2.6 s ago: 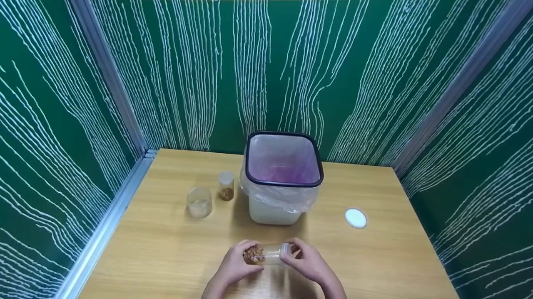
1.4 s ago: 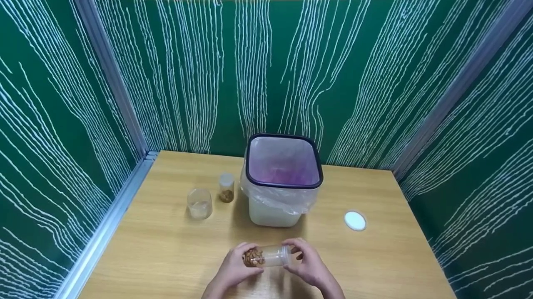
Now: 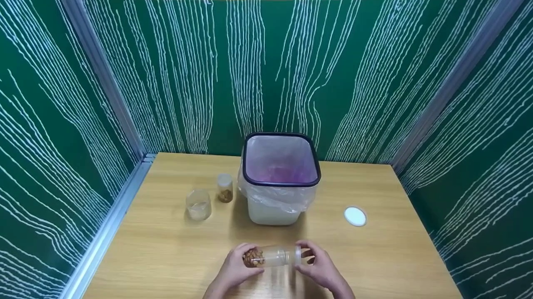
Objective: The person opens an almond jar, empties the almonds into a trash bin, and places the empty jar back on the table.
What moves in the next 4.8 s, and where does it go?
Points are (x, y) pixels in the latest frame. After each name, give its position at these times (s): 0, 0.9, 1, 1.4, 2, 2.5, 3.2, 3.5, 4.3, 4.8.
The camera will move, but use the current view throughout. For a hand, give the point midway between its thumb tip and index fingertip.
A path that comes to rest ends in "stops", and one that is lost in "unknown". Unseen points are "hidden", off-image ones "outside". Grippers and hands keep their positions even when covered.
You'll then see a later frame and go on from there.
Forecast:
tall clear almond jar: (266, 257) (265, 257) (266, 258) (265, 257) (267, 257) (266, 258) (268, 257) (269, 251) (273, 241) (271, 239)
small translucent jar cap: (297, 256) (309, 256) (311, 256) (313, 251) (326, 247) (332, 244) (347, 235) (347, 235) (348, 231) (350, 228)
left hand: (272, 257) (272, 257) (273, 258) (271, 258) (274, 257) (273, 258) (274, 258) (276, 252) (278, 241) (277, 240)
right hand: (306, 253) (319, 253) (321, 254) (324, 248) (337, 241) (342, 240) (358, 231) (359, 230) (359, 227) (361, 225)

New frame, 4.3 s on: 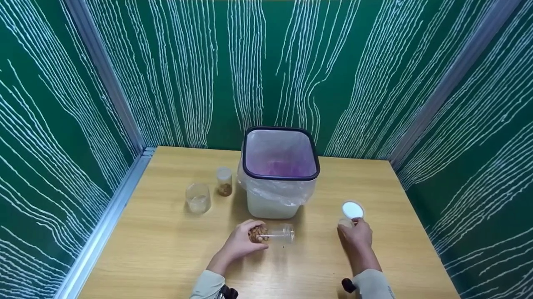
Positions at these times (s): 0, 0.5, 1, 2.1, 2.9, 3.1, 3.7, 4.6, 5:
tall clear almond jar: (272, 233) (270, 232) (268, 232) (266, 236) (268, 236) (268, 235) (267, 238) (264, 241) (264, 243)
left hand: (277, 234) (275, 233) (274, 233) (273, 236) (274, 236) (274, 237) (274, 239) (271, 242) (270, 244)
right hand: (357, 221) (359, 219) (359, 218) (360, 197) (339, 183) (338, 179) (336, 170) (331, 162) (335, 158)

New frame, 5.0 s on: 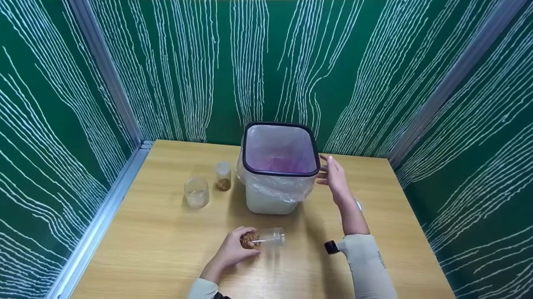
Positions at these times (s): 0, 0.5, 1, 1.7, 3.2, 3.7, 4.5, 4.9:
tall clear almond jar: (262, 238) (263, 239) (263, 240) (260, 241) (243, 161) (244, 142) (244, 129) (243, 126)
left hand: (269, 239) (270, 239) (270, 240) (267, 240) (250, 161) (249, 142) (246, 129) (245, 125)
right hand: (335, 154) (328, 149) (323, 145) (323, 143) stops

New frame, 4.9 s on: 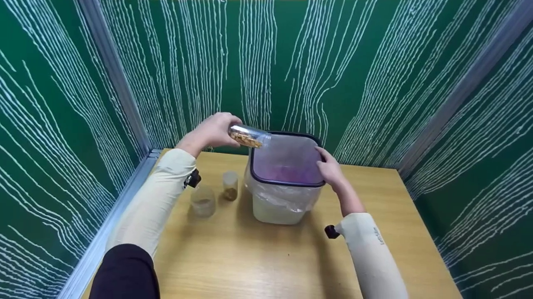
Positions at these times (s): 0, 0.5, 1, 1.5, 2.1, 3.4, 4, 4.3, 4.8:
tall clear almond jar: (250, 136) (255, 133) (256, 133) (256, 135) (259, 134) (262, 141) (265, 140) (268, 138) (270, 142)
left hand: (252, 136) (258, 130) (257, 130) (258, 133) (260, 132) (263, 136) (267, 135) (270, 133) (275, 133)

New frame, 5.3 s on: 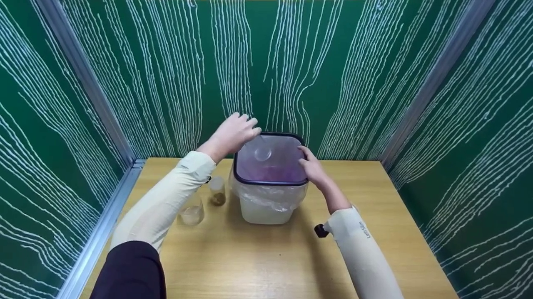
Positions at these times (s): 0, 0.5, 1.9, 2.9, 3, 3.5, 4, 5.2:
tall clear almond jar: (256, 145) (254, 148) (241, 140) (231, 136) (229, 136) (224, 140) (215, 144) (189, 158)
left hand: (261, 132) (256, 133) (243, 140) (238, 141) (237, 142) (234, 146) (226, 149) (204, 160)

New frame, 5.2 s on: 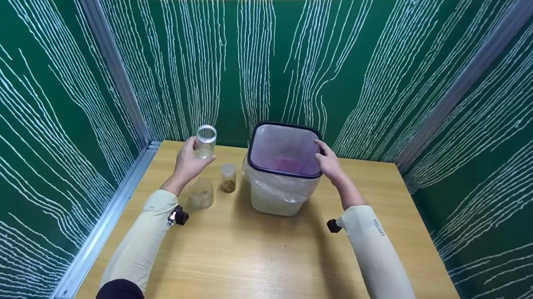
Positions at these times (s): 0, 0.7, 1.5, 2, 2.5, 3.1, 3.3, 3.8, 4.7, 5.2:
tall clear almond jar: (205, 143) (188, 154) (173, 166) (172, 175) (173, 185) (176, 192) (178, 194) (179, 197) stops
left hand: (220, 147) (203, 157) (192, 169) (190, 179) (189, 188) (192, 195) (194, 196) (195, 199) (192, 202) (184, 210)
right hand: (326, 145) (327, 144) (337, 183) (328, 198) (323, 208) (325, 216) (326, 218) (326, 223) (325, 229) (326, 227)

